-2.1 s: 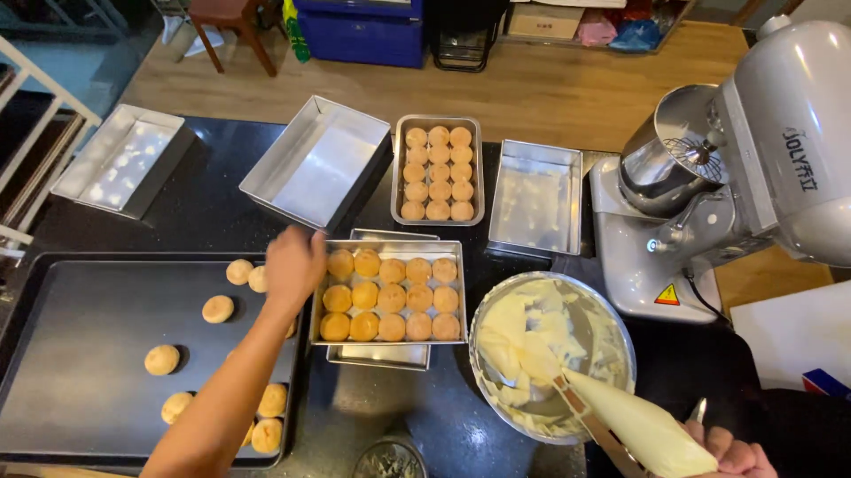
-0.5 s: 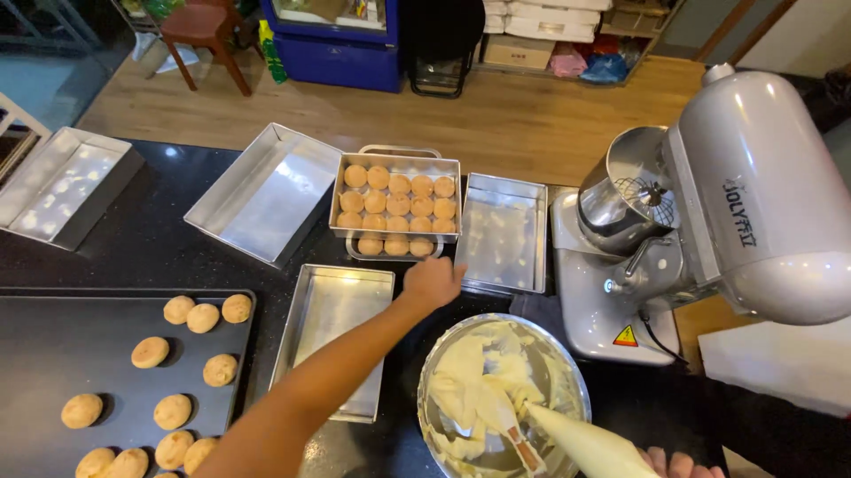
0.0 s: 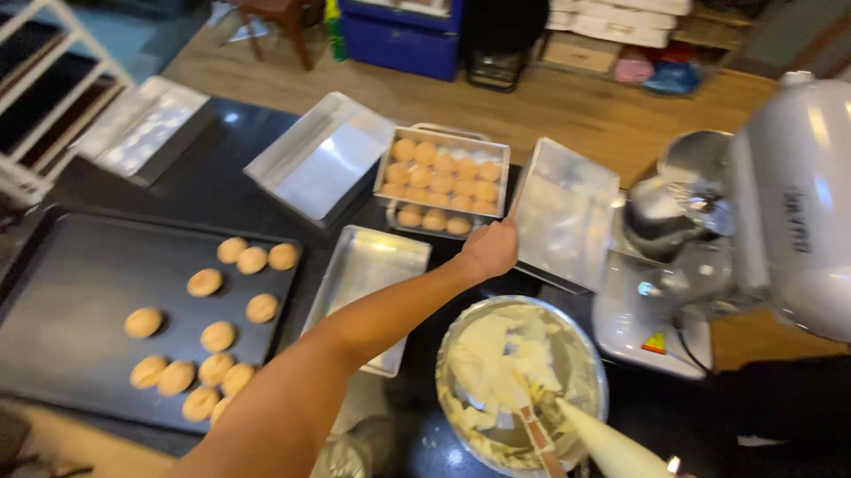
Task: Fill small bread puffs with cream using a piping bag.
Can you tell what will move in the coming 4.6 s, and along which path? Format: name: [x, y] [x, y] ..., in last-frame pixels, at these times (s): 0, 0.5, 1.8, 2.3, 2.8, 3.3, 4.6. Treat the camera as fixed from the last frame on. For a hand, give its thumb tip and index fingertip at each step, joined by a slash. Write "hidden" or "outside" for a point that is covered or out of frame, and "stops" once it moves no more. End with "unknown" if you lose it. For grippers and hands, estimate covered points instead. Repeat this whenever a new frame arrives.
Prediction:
piping bag of cream: hidden hidden [566, 365] [586, 414] hidden hidden [564, 437]
shallow cream-smeared metal pan: [564, 215] [355, 264] [362, 298] stops
small golden bread puff: [175, 377] [175, 377] [175, 377] [175, 377] [175, 377] [168, 369] [471, 378]
left hand: [506, 243]/[500, 237] [338, 337]/[332, 345] [594, 358]/[616, 367] [603, 436]/[607, 412] [217, 359]/[214, 344] [186, 375]/[169, 357] [455, 377]/[471, 350]

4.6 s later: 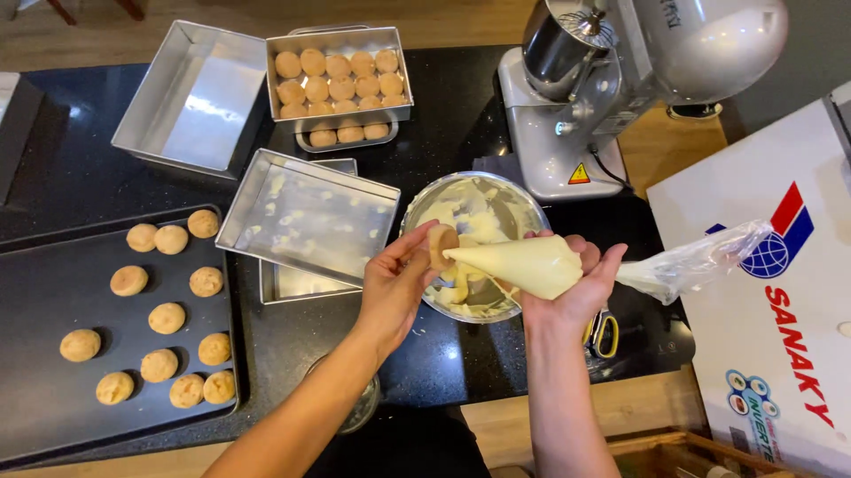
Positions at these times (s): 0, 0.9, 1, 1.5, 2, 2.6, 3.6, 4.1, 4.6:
piping bag of cream: [535, 264] [538, 267] [537, 269] [532, 268] [536, 270] [569, 279] [579, 277] hidden hidden
small golden bread puff: [441, 247] [448, 252] [448, 252] [447, 252] [448, 254] [452, 281] [354, 264] stops
left hand: [427, 250]/[434, 224] [453, 272]/[448, 233] [453, 271]/[448, 233] [451, 270]/[447, 232] [452, 272]/[447, 237] [462, 297]/[461, 266] [295, 246]/[291, 243] [165, 262]/[148, 253] [181, 231]/[161, 223]
right hand: [630, 252]/[580, 264] [630, 231]/[593, 269] [628, 231]/[591, 269] [622, 233]/[586, 270] [620, 238]/[590, 273] [653, 263]/[627, 287] [642, 270]/[627, 289] unknown

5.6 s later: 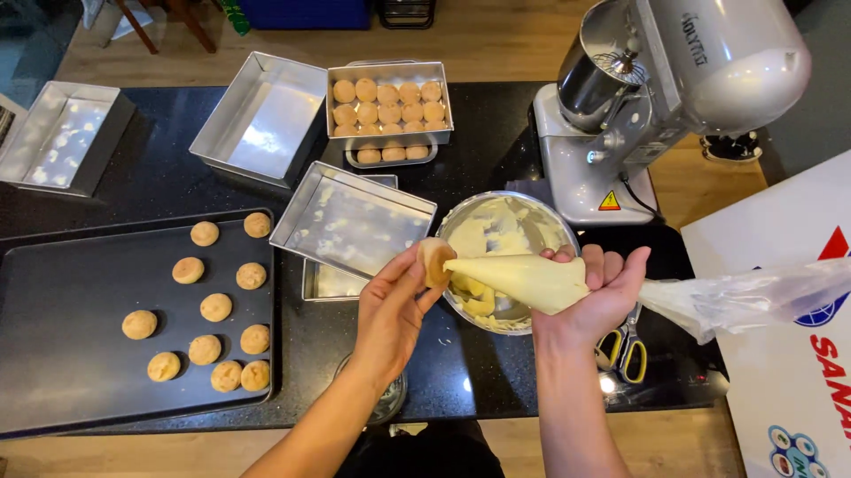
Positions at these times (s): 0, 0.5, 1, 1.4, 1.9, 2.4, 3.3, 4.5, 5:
piping bag of cream: [543, 283] [552, 291] [543, 290] [544, 290] [550, 294] [569, 298] [564, 309] [559, 296] [499, 274]
small golden bread puff: [436, 262] [460, 271] [460, 271] [463, 270] [463, 276] [419, 242] [379, 226] [398, 248] [398, 248]
small golden bread puff: [258, 224] [258, 224] [258, 224] [258, 224] [258, 224] [258, 224] [258, 224] [241, 217] [407, 258]
left hand: [415, 268]/[425, 245] [459, 285]/[459, 255] [459, 285]/[458, 256] [466, 284]/[461, 252] [461, 281]/[463, 261] [428, 253]/[421, 229] [390, 235]/[385, 217] [237, 215]/[223, 203] [395, 261]/[403, 239]
right hand: [649, 253]/[603, 288] [667, 250]/[618, 292] [647, 248]/[608, 289] [642, 253]/[609, 289] [632, 267]/[604, 292] [657, 278]/[626, 303] [652, 288]/[623, 314] [632, 281]/[611, 305] [604, 238]/[560, 269]

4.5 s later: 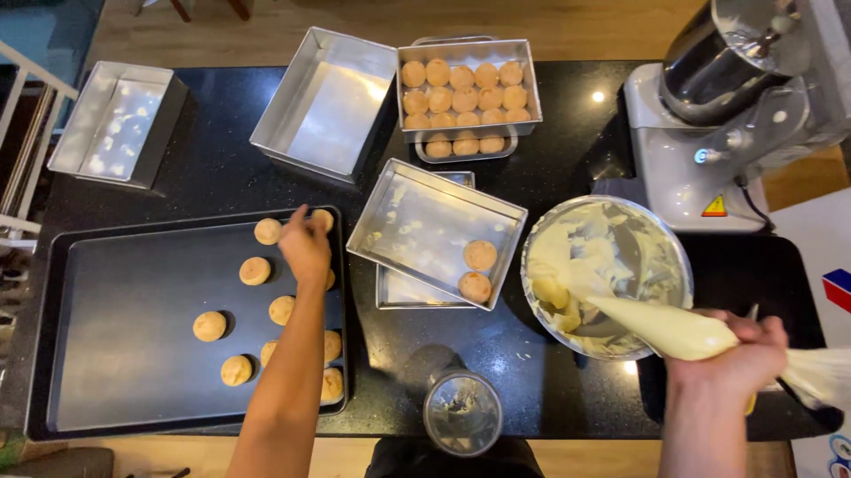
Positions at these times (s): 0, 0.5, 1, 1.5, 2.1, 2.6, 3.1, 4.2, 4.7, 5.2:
piping bag of cream: [678, 331] [649, 323] [708, 356] [693, 355] [691, 358] [686, 358] [685, 353] [713, 361] [707, 362] [703, 355]
small golden bread puff: [320, 220] [532, 292] [577, 313] [580, 317] [584, 319] [581, 319] [575, 321] [567, 342] [502, 234] [503, 240]
left hand: [318, 219]/[304, 206] [527, 301]/[532, 273] [582, 335]/[576, 297] [593, 338]/[587, 301] [602, 342]/[594, 305] [598, 345]/[587, 298] [587, 336]/[582, 306] [574, 363]/[594, 328] [503, 246]/[500, 222] [504, 238]/[497, 229]
right hand: [778, 325]/[751, 352] [802, 299]/[738, 329] outside/[808, 369] outside/[783, 364] [850, 323]/[777, 366] [833, 319]/[769, 361] [818, 326]/[765, 357] outside/[803, 379] [841, 352]/[795, 378] [836, 335]/[791, 364]

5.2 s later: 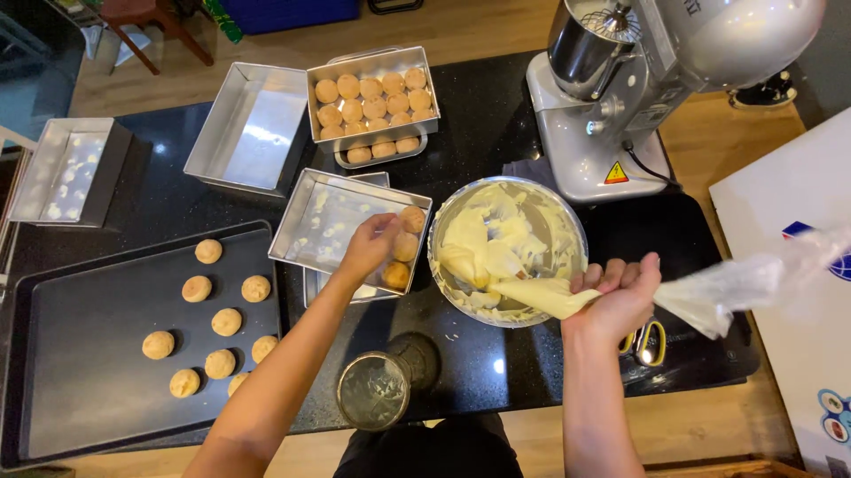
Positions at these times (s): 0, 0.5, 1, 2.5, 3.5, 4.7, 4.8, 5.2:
piping bag of cream: [556, 296] [492, 214] [536, 210] [565, 343] [504, 298] stops
small golden bread puff: [265, 348] [265, 348] [265, 348] [249, 347] [438, 288] [447, 289] stops
left hand: [397, 223]/[396, 216] [512, 183]/[519, 183] [556, 228]/[588, 267] [246, 341]/[235, 335] [420, 299]/[432, 273] [435, 297]/[447, 276] stops
right hand: [656, 256]/[625, 290] [493, 245]/[492, 239] [510, 250]/[515, 232] [641, 328]/[582, 332] [611, 245]/[555, 292] [580, 240]/[551, 295] [578, 240]/[550, 296] [579, 239]/[555, 290]

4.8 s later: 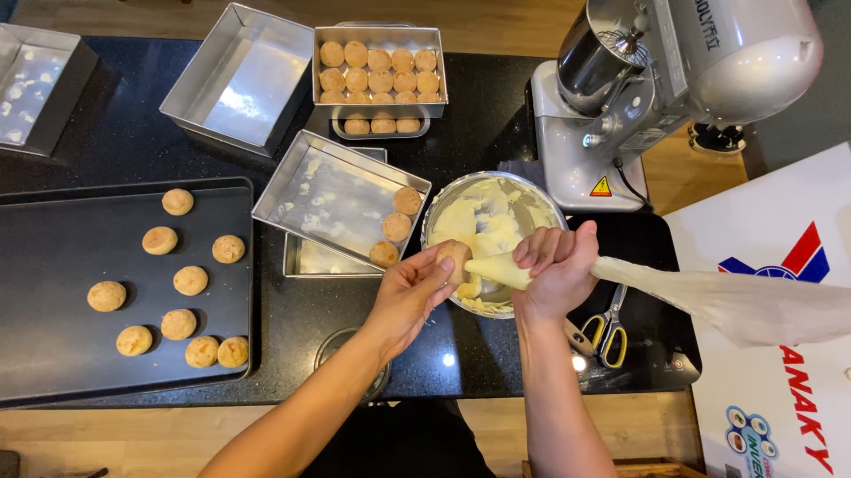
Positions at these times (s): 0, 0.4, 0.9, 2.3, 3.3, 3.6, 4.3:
piping bag of cream: [516, 271] [517, 269] [524, 274] [555, 273] [498, 263] [470, 259] [489, 263]
small golden bread puff: [452, 260] [455, 258] [456, 258] [355, 238] stops
small golden bread puff: [190, 280] [190, 280] [190, 280] hidden [196, 262] [366, 247] [423, 251]
left hand: [447, 262]/[457, 246] [448, 259]/[459, 244] [459, 267]/[459, 244] [204, 236]/[199, 225] [203, 260]/[193, 255] [349, 248]/[351, 229] [418, 271]/[420, 234]
right hand: [597, 224]/[561, 273] [594, 225]/[564, 269] [602, 236]/[572, 273] [616, 254]/[596, 277] [574, 224]/[544, 254] [561, 211]/[527, 251] [601, 223]/[545, 264]

